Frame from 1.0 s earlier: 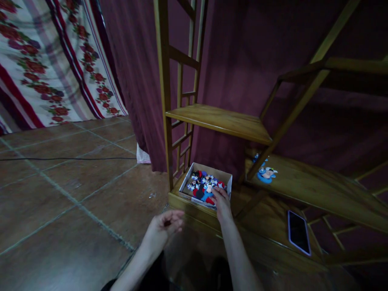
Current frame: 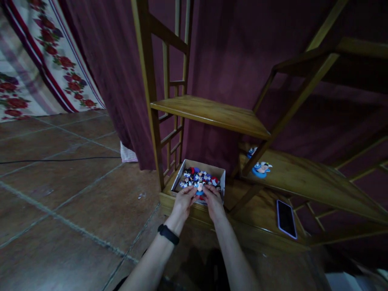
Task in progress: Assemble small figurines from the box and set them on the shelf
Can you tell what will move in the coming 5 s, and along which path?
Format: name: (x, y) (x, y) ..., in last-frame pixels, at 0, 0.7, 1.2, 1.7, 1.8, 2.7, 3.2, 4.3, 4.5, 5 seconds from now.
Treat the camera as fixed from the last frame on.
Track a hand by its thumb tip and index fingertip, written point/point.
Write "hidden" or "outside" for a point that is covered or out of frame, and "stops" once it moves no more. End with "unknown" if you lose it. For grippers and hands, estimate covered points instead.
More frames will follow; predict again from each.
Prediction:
left hand: (197, 189)/(195, 188) (196, 189)/(194, 188) (195, 189)/(193, 189) (194, 191)/(192, 188) (197, 190)/(194, 187) (202, 188)/(198, 186) (201, 187)/(199, 187) (204, 187)/(203, 181) (205, 189)/(205, 182) (203, 186)/(203, 183)

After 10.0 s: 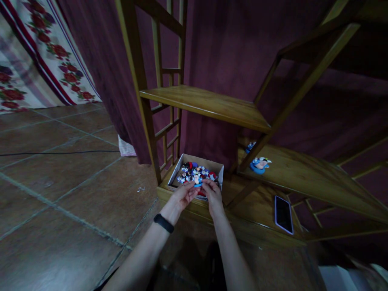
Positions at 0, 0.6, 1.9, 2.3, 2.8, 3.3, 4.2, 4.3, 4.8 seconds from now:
left hand: (195, 183)/(194, 183) (199, 182)/(197, 180) (200, 181)/(199, 177) (203, 184)/(202, 177) (203, 184)/(200, 177) (194, 179)/(195, 181) (196, 183)/(196, 183) stops

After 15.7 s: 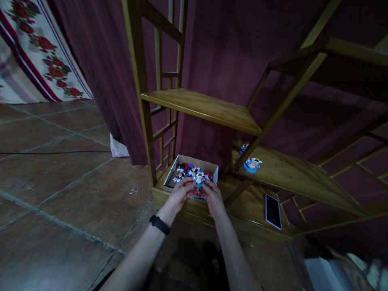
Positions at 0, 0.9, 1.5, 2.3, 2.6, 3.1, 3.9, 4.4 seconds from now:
small cartoon figurine with blue base: (199, 181) (197, 185) (200, 187) (199, 179) (201, 180) (200, 183) (197, 187) (198, 190)
left hand: (196, 185)/(194, 180) (196, 183)/(196, 178) (198, 186)/(201, 181) (197, 183)/(195, 178) (199, 185)/(196, 180) (199, 186)/(197, 182) (199, 184)/(197, 186) (198, 184)/(198, 187)

